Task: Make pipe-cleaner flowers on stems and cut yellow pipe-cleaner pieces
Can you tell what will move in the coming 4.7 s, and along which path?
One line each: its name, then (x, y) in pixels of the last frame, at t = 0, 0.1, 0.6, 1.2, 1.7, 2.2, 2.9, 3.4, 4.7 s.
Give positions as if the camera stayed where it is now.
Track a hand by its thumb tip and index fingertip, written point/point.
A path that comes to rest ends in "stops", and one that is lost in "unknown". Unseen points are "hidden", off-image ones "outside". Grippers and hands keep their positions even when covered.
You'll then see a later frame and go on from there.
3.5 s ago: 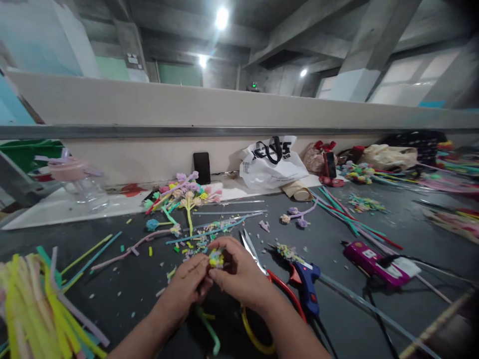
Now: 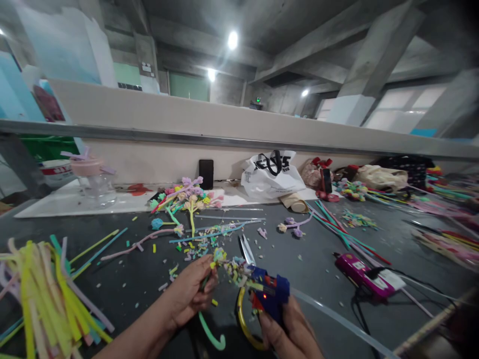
blue hot glue gun: (274, 290) (269, 291) (266, 290) (265, 291) (260, 294) (260, 297) (256, 295) (259, 297) (285, 268)

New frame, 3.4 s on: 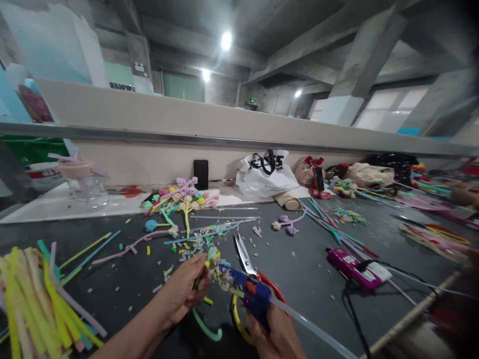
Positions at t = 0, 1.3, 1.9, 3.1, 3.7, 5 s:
pipe-cleaner flower with green stem: (213, 256) (218, 259) (217, 258) (208, 248) (210, 248) (212, 255)
blue hot glue gun: (253, 293) (281, 267) stops
left hand: (209, 260)/(206, 274) (214, 259)/(208, 277) (212, 259)/(208, 278) (204, 251)/(208, 263) (209, 252)/(213, 263) (211, 264)/(212, 273)
right hand: (248, 312)/(247, 284) (273, 282)/(273, 280) (224, 274)/(225, 278) (205, 256)/(204, 250) (208, 256)/(207, 252) (211, 264)/(208, 266)

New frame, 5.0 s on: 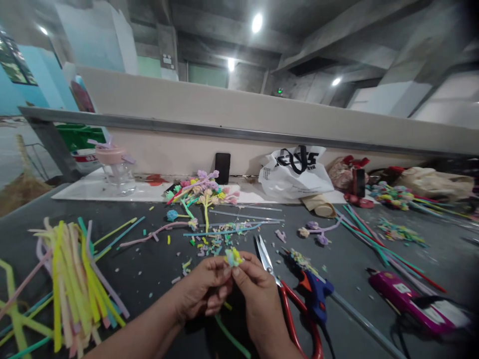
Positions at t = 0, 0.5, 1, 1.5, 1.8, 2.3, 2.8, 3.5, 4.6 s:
left hand: (232, 269)/(232, 279) (232, 263)/(229, 270) (226, 261)/(223, 266) (227, 259)/(223, 266) (226, 261)/(225, 265) (227, 263)/(227, 271) (228, 266)/(230, 269) (231, 269)/(229, 270) (228, 265)/(227, 268)
right hand: (232, 269)/(229, 271) (237, 266)/(231, 267) (244, 271)/(235, 273) (241, 270)/(234, 274) (237, 268)/(236, 280) (232, 269)/(234, 281) (237, 268)/(237, 281) (239, 272)/(236, 280) (242, 275)/(235, 278)

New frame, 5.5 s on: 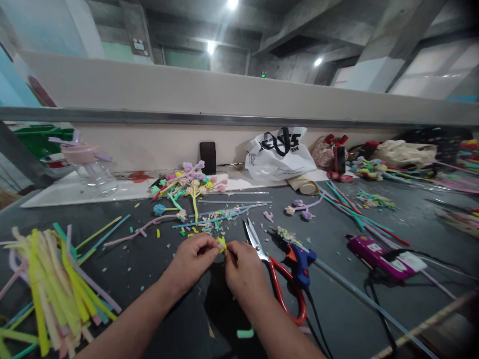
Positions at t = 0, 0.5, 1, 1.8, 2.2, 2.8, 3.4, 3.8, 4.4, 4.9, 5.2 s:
pipe-cleaner flower with green stem: (222, 244) (221, 245) (221, 244) (214, 258) (206, 268) (210, 262) (207, 265) (213, 256) (220, 245) (221, 242) (221, 248)
left hand: (217, 249)/(218, 254) (218, 248)/(217, 250) (219, 245)/(218, 251) (208, 253)/(211, 251) (206, 253)/(208, 261) (202, 256)/(199, 264) (199, 260)/(202, 265) (205, 245)/(201, 255) (213, 244)/(209, 247) (213, 244)/(214, 245) (213, 250)/(215, 251)
right hand: (231, 253)/(225, 259) (230, 256)/(224, 261) (231, 254)/(225, 261) (212, 260)/(217, 275) (206, 268)/(214, 284) (223, 266)/(216, 276) (225, 271)/(216, 278) (216, 260)/(217, 273) (218, 256)/(218, 261) (218, 253)/(218, 256) (216, 259)/(218, 261)

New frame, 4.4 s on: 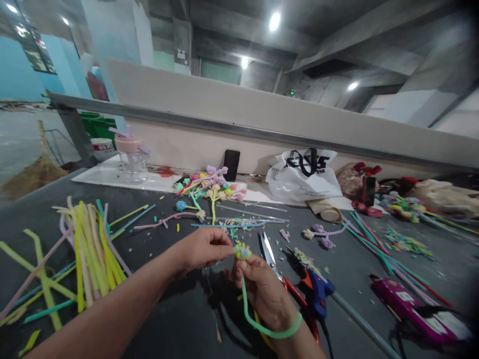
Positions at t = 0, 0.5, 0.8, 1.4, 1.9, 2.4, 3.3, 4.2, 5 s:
pipe-cleaner flower with green stem: (242, 253) (243, 251) (243, 256) (251, 249) (221, 234) (228, 234) (222, 237) stops
left hand: (236, 250)/(230, 253) (235, 251)/(235, 252) (235, 256)/(237, 258) (239, 255)/(232, 250) (221, 242)/(221, 250) (231, 242)/(222, 257) (222, 246)/(222, 263) (219, 245)/(224, 246) (221, 241)/(225, 247)
right hand: (239, 263)/(238, 268) (240, 260)/(238, 264) (238, 266)/(238, 268) (248, 261)/(244, 261) (223, 242)/(225, 252) (227, 244)/(225, 252) (224, 245)/(224, 260) (219, 243)/(219, 256) (223, 250)/(225, 239)

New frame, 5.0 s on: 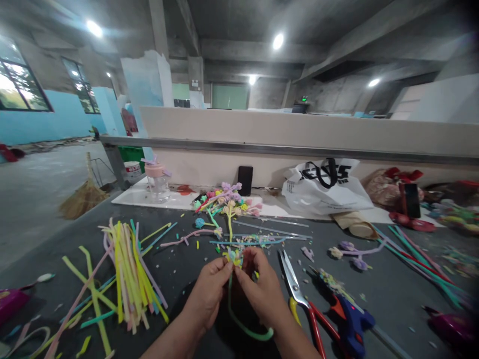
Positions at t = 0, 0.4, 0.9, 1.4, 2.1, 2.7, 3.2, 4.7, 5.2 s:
pipe-cleaner flower with green stem: (234, 257) (234, 259) (237, 261) (236, 261) (242, 265) (241, 271) (231, 299) (237, 259) (232, 260)
left hand: (237, 262)/(241, 268) (238, 263)/(235, 274) (239, 269)/(234, 284) (232, 269)/(228, 282) (233, 272)/(233, 285) (242, 276)/(243, 282) (230, 309)/(236, 303) (238, 266)/(236, 271) (239, 269)/(229, 270)
right hand: (240, 270)/(241, 259) (244, 268)/(240, 262) (244, 268)/(242, 268) (242, 270)/(242, 267) (243, 269)/(239, 261) (257, 257)/(251, 253) (243, 296)/(234, 290) (241, 263)/(243, 267) (239, 263)/(243, 267)

